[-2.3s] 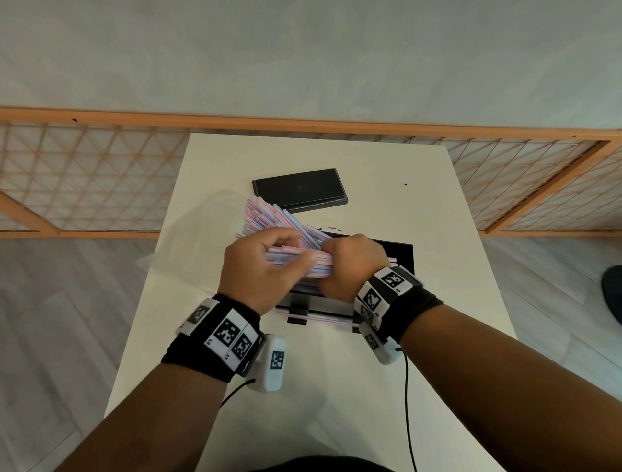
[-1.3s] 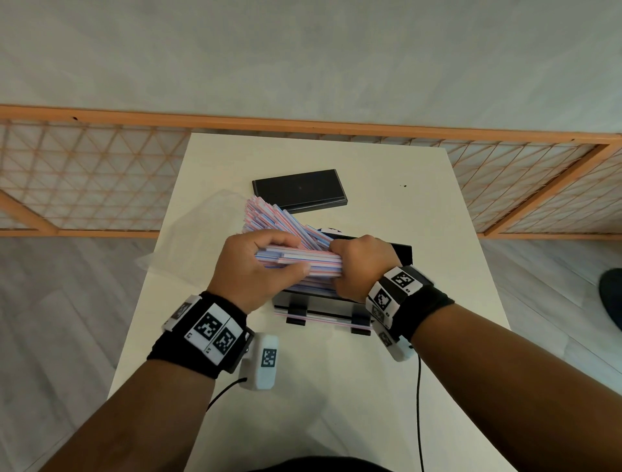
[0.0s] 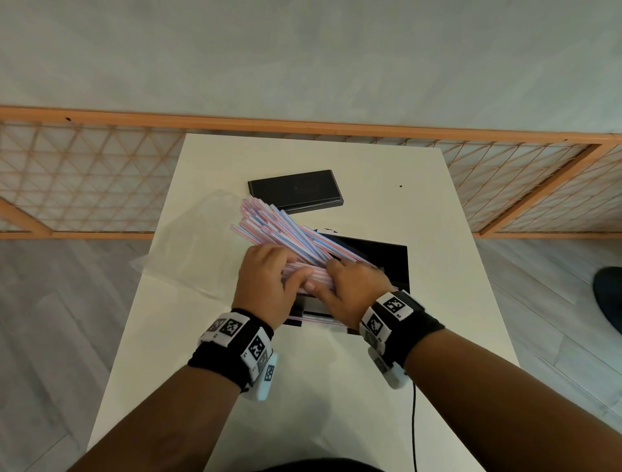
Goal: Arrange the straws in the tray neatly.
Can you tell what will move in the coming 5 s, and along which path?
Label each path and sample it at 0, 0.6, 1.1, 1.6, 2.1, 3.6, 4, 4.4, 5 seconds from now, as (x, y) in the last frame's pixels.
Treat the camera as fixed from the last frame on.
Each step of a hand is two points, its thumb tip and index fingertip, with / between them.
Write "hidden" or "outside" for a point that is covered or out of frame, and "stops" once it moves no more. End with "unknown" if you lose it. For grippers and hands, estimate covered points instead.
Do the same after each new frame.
bunch of pink and blue striped straws: (299, 253) (301, 254) (304, 255) (303, 257) (306, 259) (314, 260) (307, 259) (324, 267) (338, 272)
left hand: (306, 267)/(292, 268) (324, 291)/(314, 270) (324, 303)/(329, 292) (321, 303)/(313, 303) (324, 295)/(320, 292) (312, 236)/(306, 243) (301, 246)/(291, 260) (326, 246)/(326, 235) (324, 232)/(329, 231)
right hand: (307, 283)/(329, 277) (317, 281)/(321, 287) (314, 273)/(336, 272) (326, 268)/(351, 259) (340, 264)/(347, 245) (325, 265)/(338, 268) (296, 286)/(329, 277) (311, 299)/(326, 273) (377, 286)/(377, 268)

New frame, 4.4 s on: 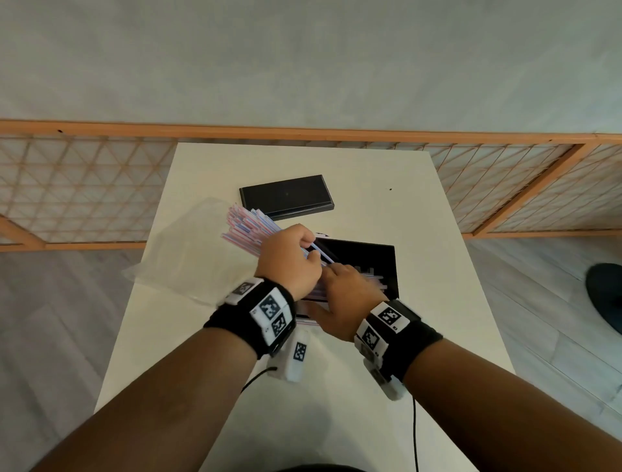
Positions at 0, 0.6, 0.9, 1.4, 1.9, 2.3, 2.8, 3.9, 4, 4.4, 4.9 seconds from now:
bunch of pink and blue striped straws: (313, 271) (327, 274) (325, 275) (298, 263) (281, 250) (294, 247) (288, 253) (288, 265) (288, 265) (299, 268) (304, 270)
left hand: (314, 249)/(314, 239) (312, 236)/(318, 234) (306, 231)/(316, 231) (283, 261)/(281, 263) (273, 198)/(251, 195) (313, 240)/(299, 230) (300, 238)/(290, 229) (269, 232)/(272, 235) (266, 230)/(272, 234) (276, 234)/(272, 240) (291, 234)/(279, 236)
right hand: (301, 303)/(316, 276) (365, 288)/(365, 270) (361, 282)/(362, 257) (313, 292)/(319, 276) (293, 273)/(309, 264) (288, 270)/(297, 244) (292, 272)/(290, 238) (289, 283)/(294, 253) (293, 280)/(296, 251) (285, 290)/(312, 257) (284, 290)/(306, 258)

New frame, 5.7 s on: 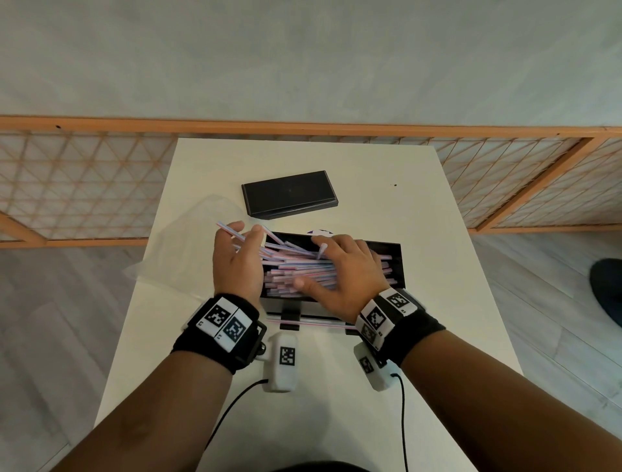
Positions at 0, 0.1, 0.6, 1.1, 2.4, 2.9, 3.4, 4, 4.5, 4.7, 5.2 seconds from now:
bunch of pink and blue striped straws: (309, 269) (306, 269) (314, 274) (309, 271) (316, 270) (315, 272) (318, 272) (319, 287) (321, 306) (320, 316) (322, 318)
left hand: (259, 223)/(252, 219) (261, 223)/(267, 229) (253, 234)/(260, 235) (245, 237)/(249, 240) (297, 253)/(282, 248) (281, 260)/(269, 241) (302, 278)/(300, 280) (311, 253)/(307, 253) (311, 268)/(314, 266) (304, 276)/(314, 278) (293, 264)/(295, 274)
right hand: (296, 278)/(313, 240) (306, 258)/(307, 241) (343, 217)/(331, 220) (315, 280)/(326, 250) (301, 286)/(330, 262) (302, 283)/(334, 264) (301, 284)/(335, 264) (309, 331)/(326, 272) (317, 355)/(321, 286) (320, 361)/(319, 298) (318, 358)/(328, 300)

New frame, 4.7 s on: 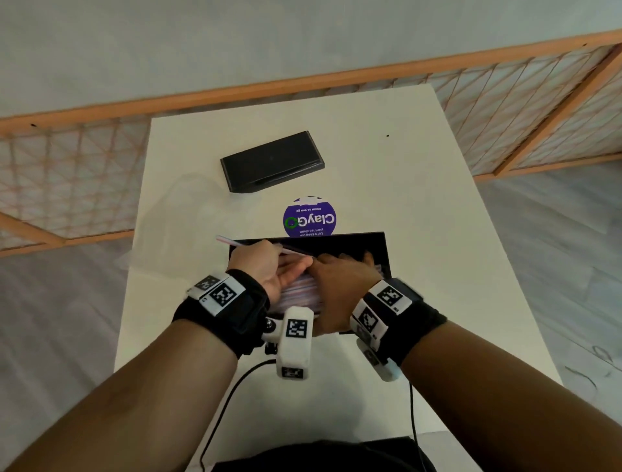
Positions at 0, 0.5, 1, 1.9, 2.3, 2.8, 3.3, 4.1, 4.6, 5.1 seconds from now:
bunch of pink and blue striped straws: (303, 287) (301, 290) (275, 286) (275, 287) (295, 283) (301, 288) (301, 290) (294, 286) (303, 280) (279, 280)
left hand: (283, 247)/(292, 249) (265, 237)/(269, 247) (222, 242)/(229, 251) (256, 262)/(259, 274) (303, 297)/(298, 273) (303, 333)/(298, 271) (311, 327)/(304, 275) (255, 258)/(259, 260) (249, 228)/(245, 236) (220, 234)/(224, 240)
right hand: (305, 332)/(303, 268) (301, 330)/(311, 269) (284, 329)/(297, 250) (265, 293)/(303, 281) (291, 318)/(311, 289) (303, 337)/(312, 279) (310, 334)/(307, 281) (303, 326)/(307, 287) (304, 314)/(311, 287) (291, 311)/(299, 266)

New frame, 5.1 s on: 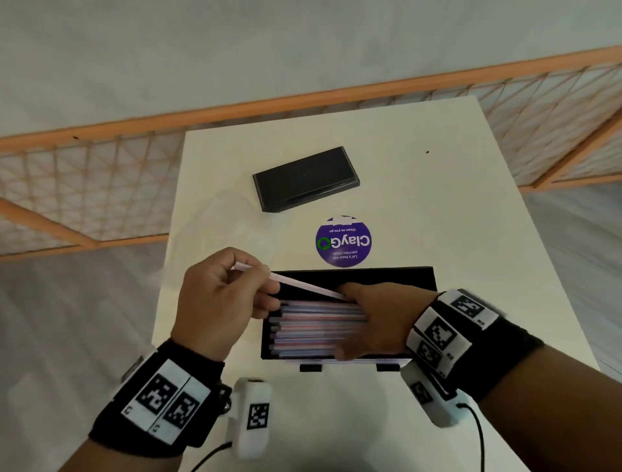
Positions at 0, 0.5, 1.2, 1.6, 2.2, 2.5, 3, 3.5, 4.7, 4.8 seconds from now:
bunch of pink and blue striped straws: (326, 327) (304, 318) (348, 337) (351, 339) (345, 350) (341, 349) (341, 349) (341, 349) (347, 327) (346, 326)
left hand: (261, 268)/(264, 275) (290, 286)/(301, 284) (351, 381)/(329, 288) (354, 381)/(344, 312) (328, 312)/(314, 265) (334, 350)/(320, 260) (309, 298)/(320, 260) (323, 282)/(327, 276) (349, 360)/(340, 298) (349, 358)/(340, 301)
right hand: (333, 354)/(338, 299) (318, 360)/(349, 301) (358, 392)/(349, 306) (362, 383)/(342, 313) (365, 351)/(376, 326) (349, 398)/(354, 380) (367, 376)/(367, 377) (371, 326)/(368, 323) (345, 367)/(355, 299) (348, 365)/(356, 302)

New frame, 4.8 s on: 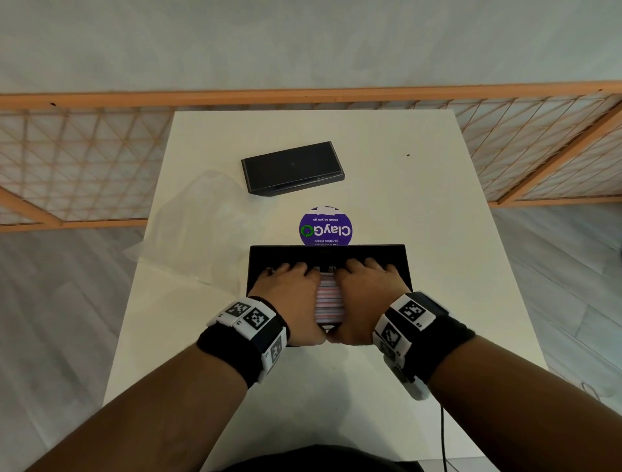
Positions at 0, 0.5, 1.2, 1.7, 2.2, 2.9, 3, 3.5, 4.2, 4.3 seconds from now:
left hand: (327, 331)/(321, 280) (328, 331)/(317, 284) (319, 327)/(314, 284) (319, 329)/(314, 285) (318, 331)/(314, 287) (319, 331)/(317, 290) (318, 331)/(315, 292) (317, 334)/(312, 298) (316, 333)/(315, 302) (317, 333)/(314, 303)
right hand: (326, 337)/(335, 282) (327, 334)/(334, 279) (332, 335)/(335, 287) (332, 335)/(335, 286) (331, 338)/(334, 288) (334, 336)/(335, 287) (333, 336)/(335, 292) (333, 337)/(341, 304) (336, 336)/(343, 311) (337, 335)/(344, 312)

